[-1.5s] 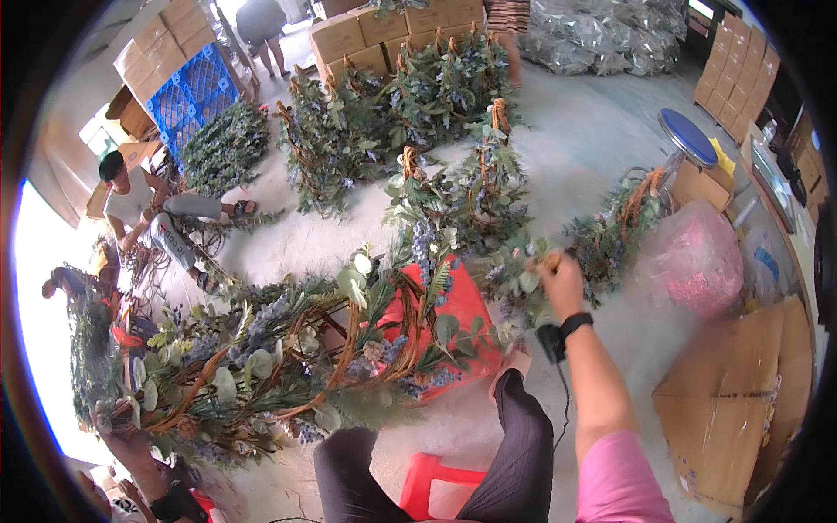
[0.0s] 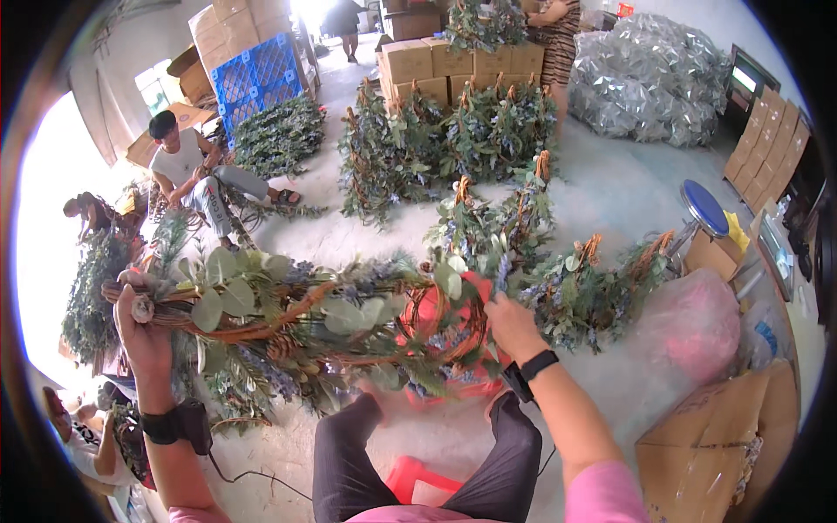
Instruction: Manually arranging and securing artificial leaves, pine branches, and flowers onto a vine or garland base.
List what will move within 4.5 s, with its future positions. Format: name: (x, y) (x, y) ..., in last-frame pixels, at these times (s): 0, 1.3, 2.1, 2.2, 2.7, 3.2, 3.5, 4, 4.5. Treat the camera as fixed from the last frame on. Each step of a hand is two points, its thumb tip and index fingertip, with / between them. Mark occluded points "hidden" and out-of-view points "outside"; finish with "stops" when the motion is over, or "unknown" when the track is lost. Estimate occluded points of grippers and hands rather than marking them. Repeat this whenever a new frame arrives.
vine cone tree with leaves and pinecones: (314, 318) (378, 286) (357, 307) (357, 303) (344, 309) (347, 309) (353, 320) (348, 302) (359, 293)
left hand: (124, 290)/(133, 280) (294, 95)/(312, 110) (188, 149)/(216, 159) (200, 141)/(227, 156) (156, 184)/(181, 199) (164, 172)/(191, 190) (150, 190)/(182, 202) (170, 160)/(203, 174) (222, 135)/(239, 149)
right hand: (493, 319)/(493, 318) (473, 364)/(463, 365) (452, 366)/(453, 366) (438, 386)/(439, 380) (413, 336)/(422, 315) (402, 374)/(415, 352) (423, 349)/(432, 336) (397, 344)/(401, 329) (401, 332)/(406, 318)

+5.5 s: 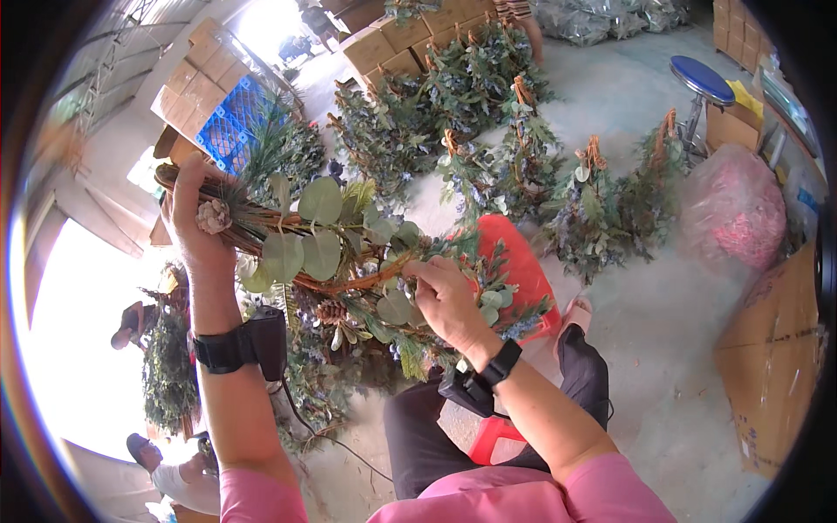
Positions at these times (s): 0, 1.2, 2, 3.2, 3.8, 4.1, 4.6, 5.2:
vine cone tree with leaves and pinecones: (351, 259) (340, 258) (342, 258) (348, 333) (337, 306) (322, 287) (348, 262) (331, 273)
left hand: (187, 164)/(214, 173) (211, 140)/(226, 149) (202, 165)/(218, 172) (153, 350)/(171, 342) (158, 272)/(164, 268) (182, 185)/(184, 198) (192, 149)/(207, 139) (178, 192)/(200, 167)
right hand: (425, 290)/(414, 271) (407, 287)/(415, 280) (421, 274)/(426, 280) (465, 314)/(464, 309) (535, 319)/(535, 323) (538, 333)/(535, 337) (554, 325)/(550, 329) (526, 311)/(525, 310)

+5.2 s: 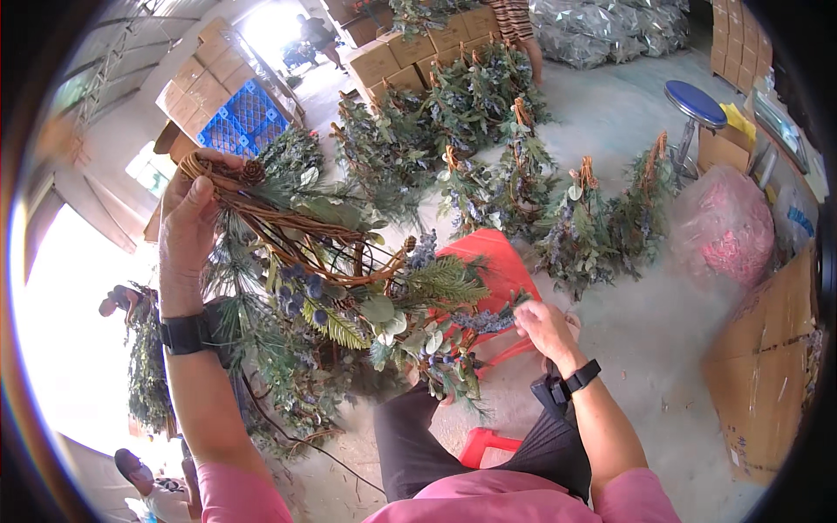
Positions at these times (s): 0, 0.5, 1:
vine cone tree with leaves and pinecones: (343, 268) (306, 294) (320, 310)
left hand: (202, 175)/(223, 156) (174, 264)/(190, 225) (194, 314)/(197, 262)
right hand: (520, 319)/(518, 318) (398, 284)/(396, 237) (388, 363)/(393, 341)

